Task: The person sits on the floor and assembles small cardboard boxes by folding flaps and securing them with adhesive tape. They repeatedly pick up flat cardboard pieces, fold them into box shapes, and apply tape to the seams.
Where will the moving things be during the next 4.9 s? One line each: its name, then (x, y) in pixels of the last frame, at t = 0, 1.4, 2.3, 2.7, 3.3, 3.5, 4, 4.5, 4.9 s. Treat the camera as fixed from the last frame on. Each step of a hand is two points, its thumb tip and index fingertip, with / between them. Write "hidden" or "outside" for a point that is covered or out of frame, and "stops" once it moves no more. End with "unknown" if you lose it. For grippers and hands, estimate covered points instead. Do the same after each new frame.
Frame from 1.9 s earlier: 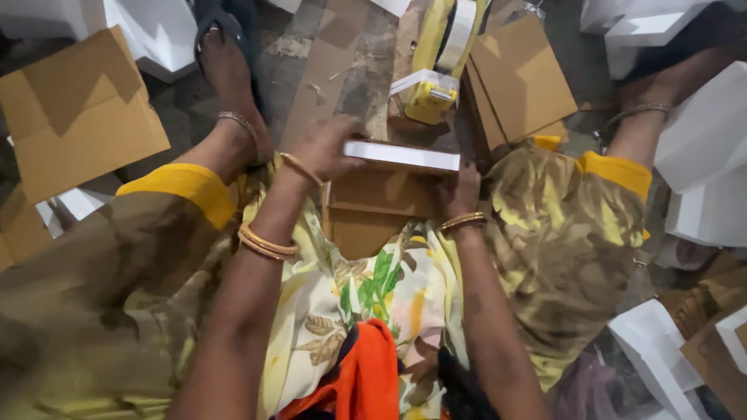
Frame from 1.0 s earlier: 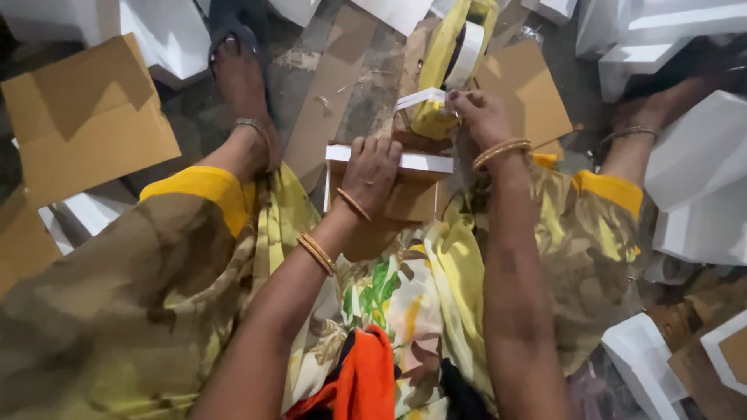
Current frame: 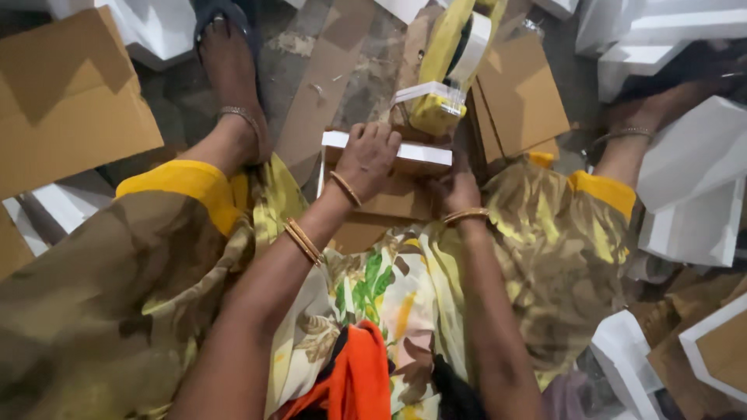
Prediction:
white foam corner piece lined with cardboard: (388, 173) (384, 196) (425, 191) (446, 190) (448, 191) (448, 190) (441, 189) (430, 195) (425, 197)
left hand: (389, 159)/(393, 143) (403, 183)/(409, 168) (388, 169)/(395, 152) (399, 158)/(409, 142) (408, 169)/(411, 138) (396, 169)/(406, 141) (394, 168)/(408, 139) (387, 158)/(398, 153) (378, 174)/(396, 162)
right hand: (436, 182)/(451, 149) (427, 202)/(434, 173) (464, 123)/(462, 122) (409, 183)/(409, 180) (405, 185)/(403, 180) (413, 192)/(415, 186) (426, 134)/(466, 95) (414, 140)/(415, 134) (411, 149)/(410, 147)

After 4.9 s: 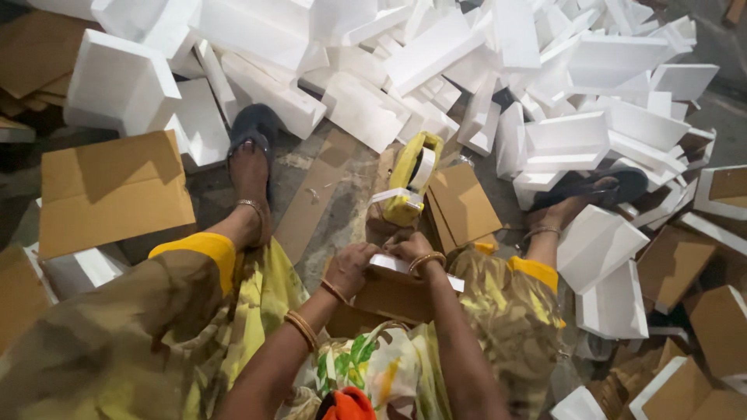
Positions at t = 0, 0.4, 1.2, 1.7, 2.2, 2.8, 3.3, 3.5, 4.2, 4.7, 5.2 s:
white foam corner piece lined with cardboard: (403, 287) (404, 286) (403, 288) (407, 286) (409, 286) (418, 270) (400, 255) (383, 261) (371, 262) stops
left hand: (364, 264)/(380, 254) (362, 267)/(371, 252) (364, 272)/(369, 253) (366, 269)/(371, 250) (399, 275)/(395, 236) (399, 264)/(393, 223) (390, 248)/(403, 228) (377, 250)/(390, 237) (377, 249)/(377, 237) (379, 246)/(381, 238) (381, 252)/(383, 236)
right hand: (389, 248)/(389, 247) (388, 252)/(387, 251) (399, 246)/(405, 240) (412, 291)/(410, 261) (412, 289)/(411, 262) (443, 276)/(454, 264) (411, 295)/(422, 274) (404, 307)/(426, 289) (438, 259)/(437, 247) (420, 256)/(419, 255) (410, 265)/(417, 264)

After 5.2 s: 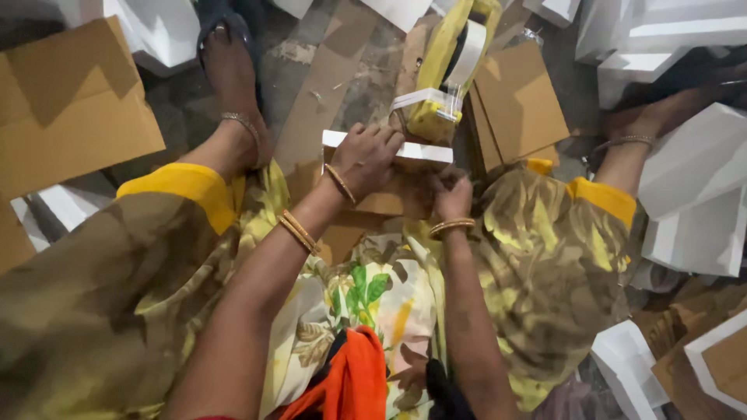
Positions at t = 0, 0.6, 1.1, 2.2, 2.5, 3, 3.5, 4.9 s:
white foam corner piece lined with cardboard: (388, 170) (392, 179) (394, 182) (394, 198) (394, 196) (415, 192) (429, 197) (440, 193)
left hand: (395, 163)/(398, 144) (389, 166)/(399, 150) (392, 184)/(406, 155) (405, 183)/(414, 172) (397, 189)/(415, 170) (368, 163)/(383, 148) (390, 169)/(404, 155) (391, 171)/(406, 134)
right hand: (432, 176)/(441, 174) (460, 163)/(476, 127) (447, 151)/(475, 114) (460, 180)/(465, 165) (439, 209)/(448, 186) (470, 212)/(467, 185) (459, 92)/(451, 97) (446, 157)/(464, 132)

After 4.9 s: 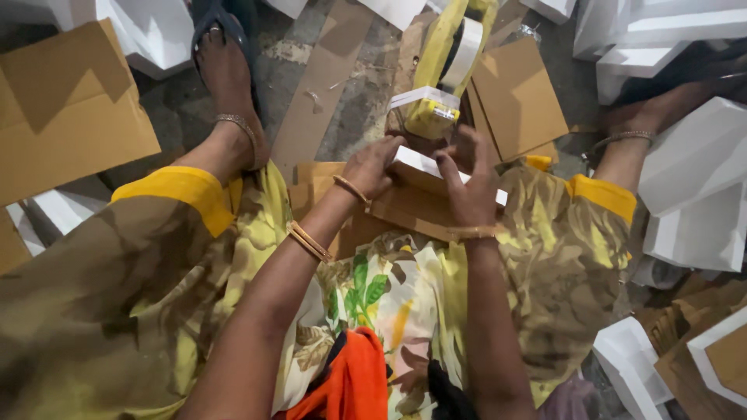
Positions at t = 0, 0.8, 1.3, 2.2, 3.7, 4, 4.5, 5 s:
white foam corner piece lined with cardboard: (437, 196) (433, 216) (423, 214) (424, 218) hidden hidden hidden hidden
white foam corner piece: (696, 154) (696, 154) (696, 154) (696, 154) (696, 154) (697, 149) (651, 126) (361, 254)
larger brown cardboard sheet: (354, 222) (354, 222) (354, 222) (354, 222) (426, 199) (431, 170) (404, 192) (369, 167)
left hand: (387, 175)/(402, 137) (388, 192)/(392, 172) (389, 200)/(392, 177) (383, 196)/(398, 158) (374, 197)/(371, 171) (385, 199)/(383, 176) (366, 153)/(356, 141) (327, 138)/(319, 125)
right hand: (442, 160)/(459, 135) (411, 170)/(425, 160) (439, 171)/(450, 157) (441, 221)/(445, 193) (624, 145)/(679, 137) (664, 173)/(734, 191) (624, 184)/(687, 168) (388, 257)/(394, 205)

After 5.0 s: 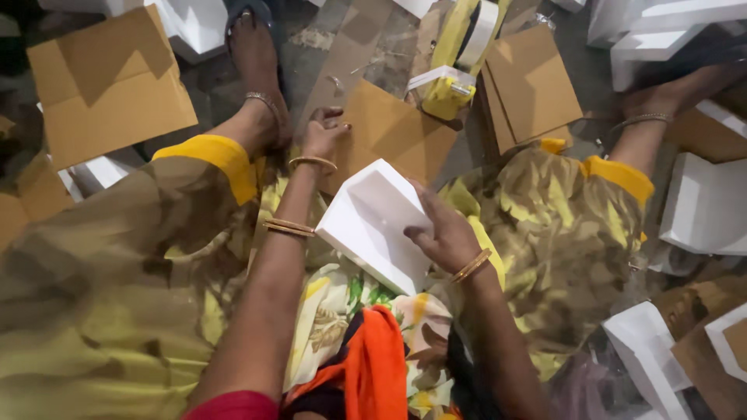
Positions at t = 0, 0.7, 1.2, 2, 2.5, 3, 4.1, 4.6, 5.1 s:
white foam corner piece: (379, 224) (396, 193) (401, 192) (410, 177) (409, 171) (411, 167) (406, 183) (364, 203) (421, 177)
larger brown cardboard sheet: (388, 140) (406, 149) (401, 158) (416, 147) (414, 146) (412, 144) hidden hidden hidden
smaller brown cardboard sheet: (532, 82) (532, 82) (532, 82) (532, 82) (532, 82) (531, 73) (530, 115) (420, 196) (416, 201)
left hand: (348, 129)/(341, 117) (351, 138)/(360, 133) (373, 162)/(371, 144) (391, 169)/(399, 141) (405, 171)/(408, 148) (408, 168)/(408, 147) (402, 173)/(401, 154) (423, 162)/(428, 149) (414, 169)/(418, 158)
right hand: (405, 233)/(411, 182) (412, 198)/(406, 165) (424, 188)/(430, 162) (468, 159)/(450, 147) (504, 114)/(529, 99) (515, 110)/(529, 94) (527, 189)/(540, 162) (431, 241)/(425, 213) (429, 246)/(421, 219)

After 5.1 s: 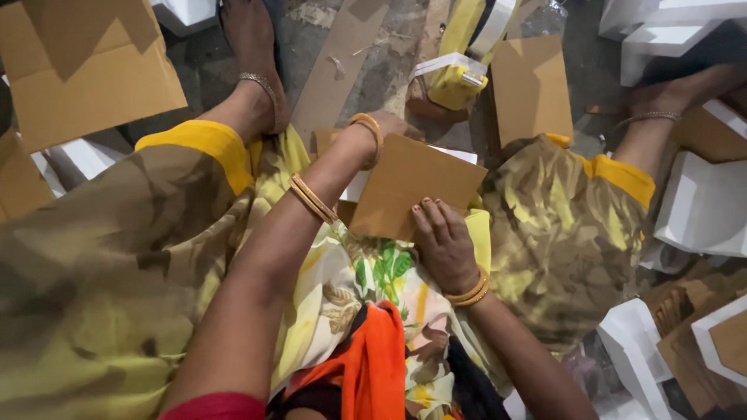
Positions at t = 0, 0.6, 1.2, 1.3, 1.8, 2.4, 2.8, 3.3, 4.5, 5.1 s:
white foam corner piece: (420, 163) (418, 158) (417, 155) (417, 155) (417, 152) (417, 151) (417, 145) (412, 144) (401, 128) (401, 127)
smaller brown cardboard sheet: (416, 190) (395, 192) (402, 185) (402, 185) (402, 185) (405, 183) (400, 177) (398, 175) (404, 163) (399, 166)
left hand: (412, 154)/(417, 142) (405, 166)/(419, 140) (399, 165)/(410, 134) (400, 162)/(410, 133) (403, 170)/(410, 134) (407, 160)/(414, 135) (376, 143)/(387, 121) (368, 152)/(364, 122) (411, 137)/(408, 114) (404, 133)/(409, 117)
right hand: (425, 237)/(419, 209) (408, 214)/(403, 181) (437, 203)/(443, 189) (434, 205)/(441, 191) (427, 217)/(433, 208) (459, 174)/(474, 137) (464, 175)/(467, 144) (450, 174)/(459, 152) (498, 64)/(488, 68) (436, 168)/(436, 162)

